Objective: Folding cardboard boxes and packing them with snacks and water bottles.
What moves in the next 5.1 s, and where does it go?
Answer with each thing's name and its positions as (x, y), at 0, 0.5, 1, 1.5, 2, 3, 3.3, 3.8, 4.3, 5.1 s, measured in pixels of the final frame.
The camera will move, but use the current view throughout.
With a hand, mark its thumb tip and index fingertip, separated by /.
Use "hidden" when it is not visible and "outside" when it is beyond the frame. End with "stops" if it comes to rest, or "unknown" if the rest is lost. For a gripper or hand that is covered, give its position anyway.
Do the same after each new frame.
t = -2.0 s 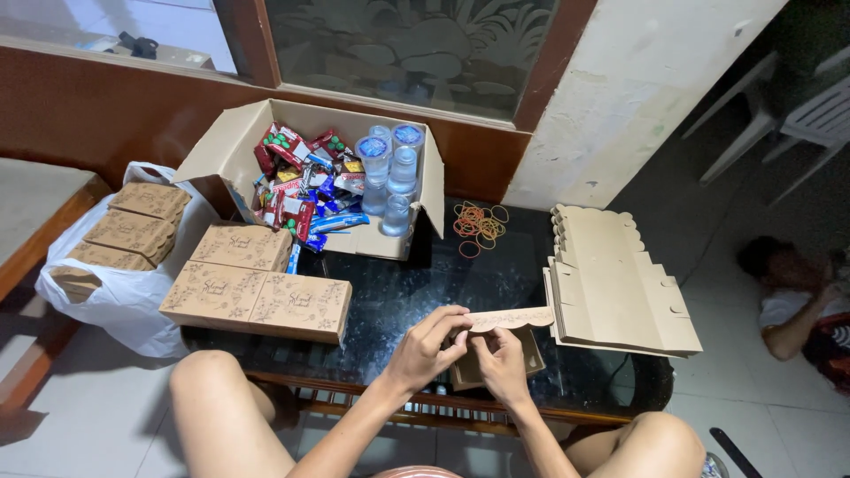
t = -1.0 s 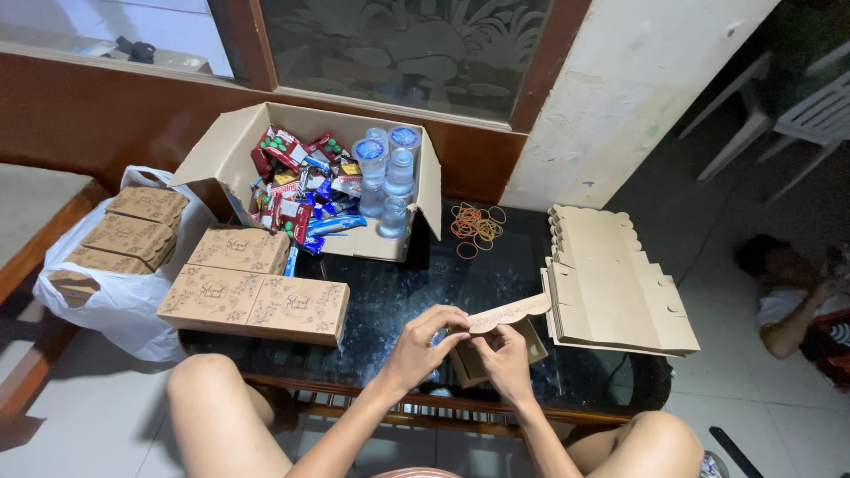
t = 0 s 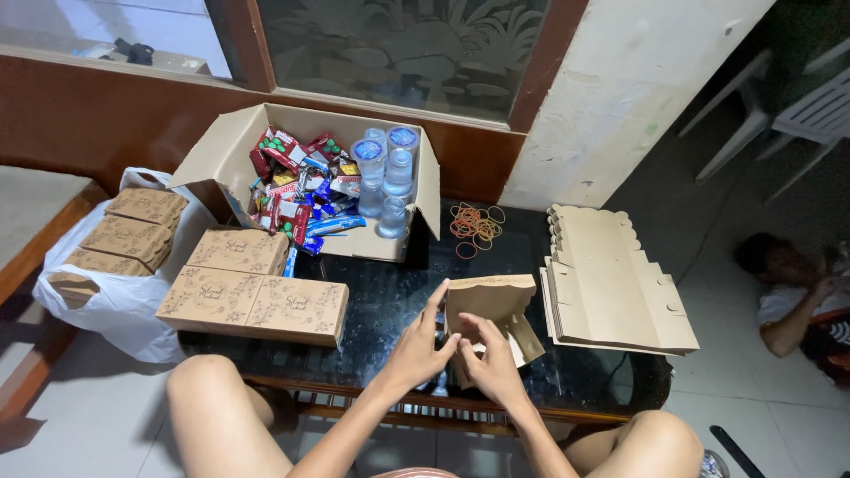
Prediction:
kraft snack box with scalloped lid: (493, 328) (497, 328) (489, 321) (477, 347) (467, 347) (474, 328) (475, 327) (473, 328) (472, 327) (478, 312)
left hand: (459, 337)/(447, 278) (456, 335)/(447, 285) (455, 335)/(459, 316) (443, 339)/(450, 331) (433, 332)/(440, 324) (440, 339)/(443, 328) (446, 324)/(439, 325) (443, 330)/(433, 344) (440, 332)/(436, 328) (438, 333)/(427, 320)
right hand: (462, 339)/(457, 314) (456, 344)/(458, 327) (465, 348)/(458, 319) (479, 342)/(472, 326) (494, 334)/(493, 320) (506, 329)/(503, 316) (509, 315)/(509, 316) (497, 320)/(505, 331) (509, 315)/(505, 320) (355, 197)/(355, 176)

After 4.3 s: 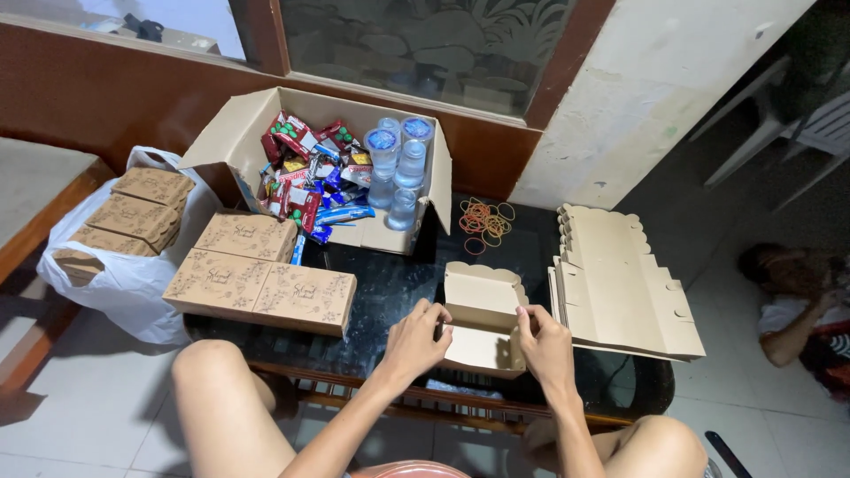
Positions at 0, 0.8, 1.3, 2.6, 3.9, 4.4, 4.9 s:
kraft snack box with scalloped lid: (482, 324) (488, 308) (491, 300) (492, 322) (492, 322) (476, 324) (475, 326)
clear water cup with blue lid: (381, 147) (381, 147) (385, 142) (467, 270) (516, 338) (509, 350) (501, 355)
left hand: (449, 327)/(445, 322) (448, 328)/(436, 315) (453, 328)/(436, 322) (452, 308)/(431, 258) (509, 370)/(511, 316) (477, 387)/(472, 367) (476, 388)/(480, 363)
right hand: (520, 313)/(516, 318) (370, 187)/(371, 166) (367, 143)/(387, 131) (464, 275)/(470, 251) (522, 309)/(511, 308) (507, 324)/(498, 327) (492, 335)/(496, 329)

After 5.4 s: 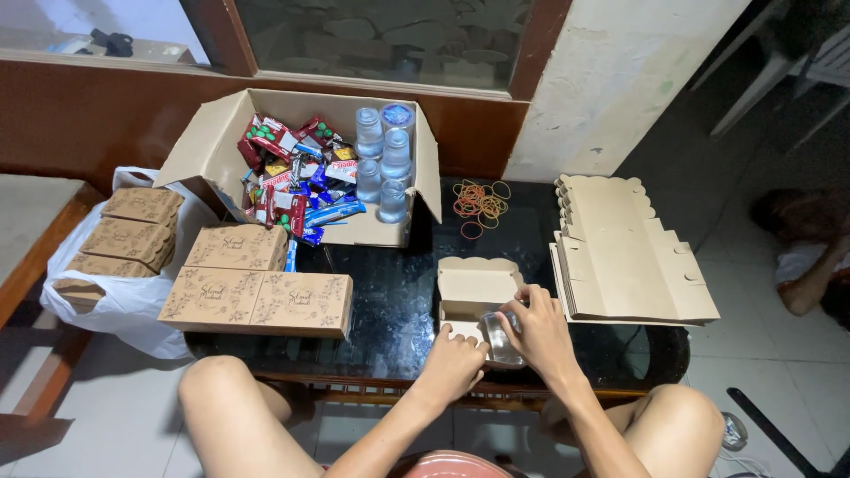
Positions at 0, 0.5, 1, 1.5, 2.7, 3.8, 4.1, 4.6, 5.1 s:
kraft snack box with scalloped lid: (475, 313) (480, 306) (479, 307) (479, 311) (482, 299) (475, 281) (485, 278) (489, 282) (490, 292)
clear water cup with blue lid: (501, 339) (502, 334) (500, 339) (498, 337) (500, 323) (508, 320) stops
white and brown Superco biscuit packet: (341, 170) (341, 170) (341, 170) (341, 170) (341, 170) (341, 170) (337, 166) (325, 159) (413, 253)
left hand: (483, 370)/(479, 351) (509, 372)/(483, 354) (479, 328)/(476, 328) (468, 341)/(443, 336) (452, 328)/(447, 321) (424, 310)/(426, 306) (427, 318)/(424, 294) (429, 317)/(431, 306) (402, 272)/(381, 254)
right hand: (499, 317)/(507, 308) (501, 312)/(507, 306) (494, 316)/(502, 318) (497, 334)/(513, 334) (498, 318)/(501, 299) (330, 190)/(331, 183) (340, 184)/(337, 153) (347, 163)/(333, 154) (429, 243)/(415, 237)

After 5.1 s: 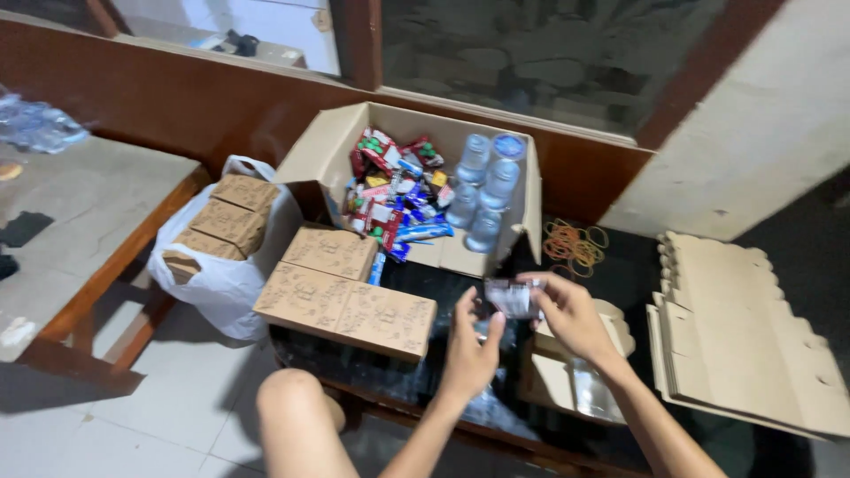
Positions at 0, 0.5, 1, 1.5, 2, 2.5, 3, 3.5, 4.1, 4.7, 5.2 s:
kraft snack box with scalloped lid: (571, 365) (571, 365) (571, 365) (571, 365) (571, 365) (571, 365) (585, 354) stops
white and brown Superco biscuit packet: (513, 299) (589, 367) (589, 361) (583, 364) (589, 363) (572, 370) (559, 374) (553, 382) (550, 381) (557, 384) (557, 384)
red Garuda Pilus snack packet: (382, 222) (382, 222) (382, 222) (382, 222) (382, 222) (382, 222) (382, 222) (382, 222) (382, 222) (382, 222) (385, 203)
left hand: (498, 317)/(474, 291) (568, 357)/(557, 349) (570, 372)/(560, 348) (565, 377)/(566, 367) (582, 407)/(590, 396) (563, 385)/(568, 359) (556, 387)/(556, 375) (551, 391)/(543, 339) (537, 373)/(530, 351) (519, 356)/(507, 350) (499, 361)/(488, 343)
right hand: (532, 291)/(516, 281) (602, 369)/(588, 353) (615, 364)/(597, 353) (612, 358)/(604, 361) (602, 363)/(589, 349) (585, 375)/(600, 345) (570, 390)/(564, 375) (571, 384)/(559, 375) (568, 372)/(562, 363) (408, 240)/(402, 231) (383, 213)/(387, 212)

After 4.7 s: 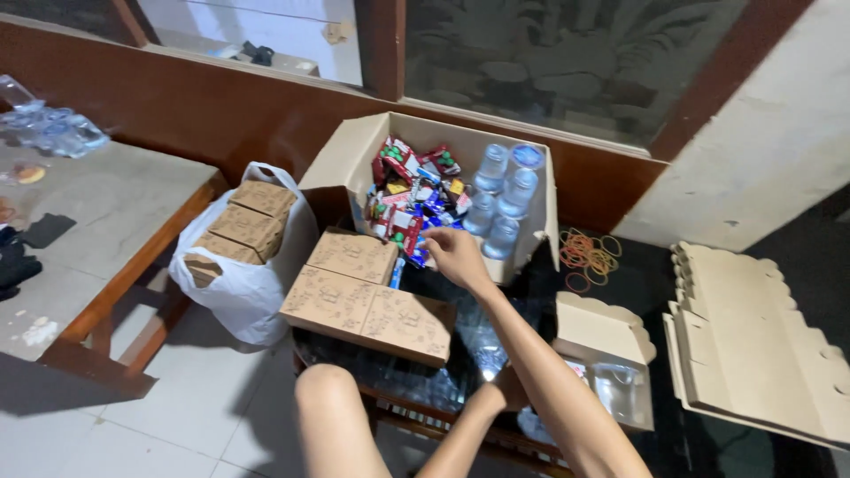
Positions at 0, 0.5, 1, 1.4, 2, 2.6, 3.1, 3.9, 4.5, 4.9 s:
red Garuda Pilus snack packet: (405, 230) (400, 209) (512, 289) (600, 366) (599, 371) (593, 366) (596, 374) (589, 369) (579, 370) (586, 370)
left hand: (532, 358)/(519, 353) (512, 363)/(499, 346) (510, 328)/(517, 344) (598, 383)/(581, 346) (595, 390)/(577, 358) (575, 372)/(571, 350) (573, 371)/(574, 358) (583, 389)/(566, 340) (573, 365)/(564, 358) (575, 377)/(581, 346)
right hand: (424, 243)/(418, 235) (398, 218)/(402, 218) (523, 288)/(521, 270) (607, 369)/(598, 358) (606, 389)/(598, 368) (605, 386)/(600, 361) (621, 388)/(613, 361) (601, 386)/(627, 339) (594, 386)/(593, 377) (599, 387)/(599, 380)

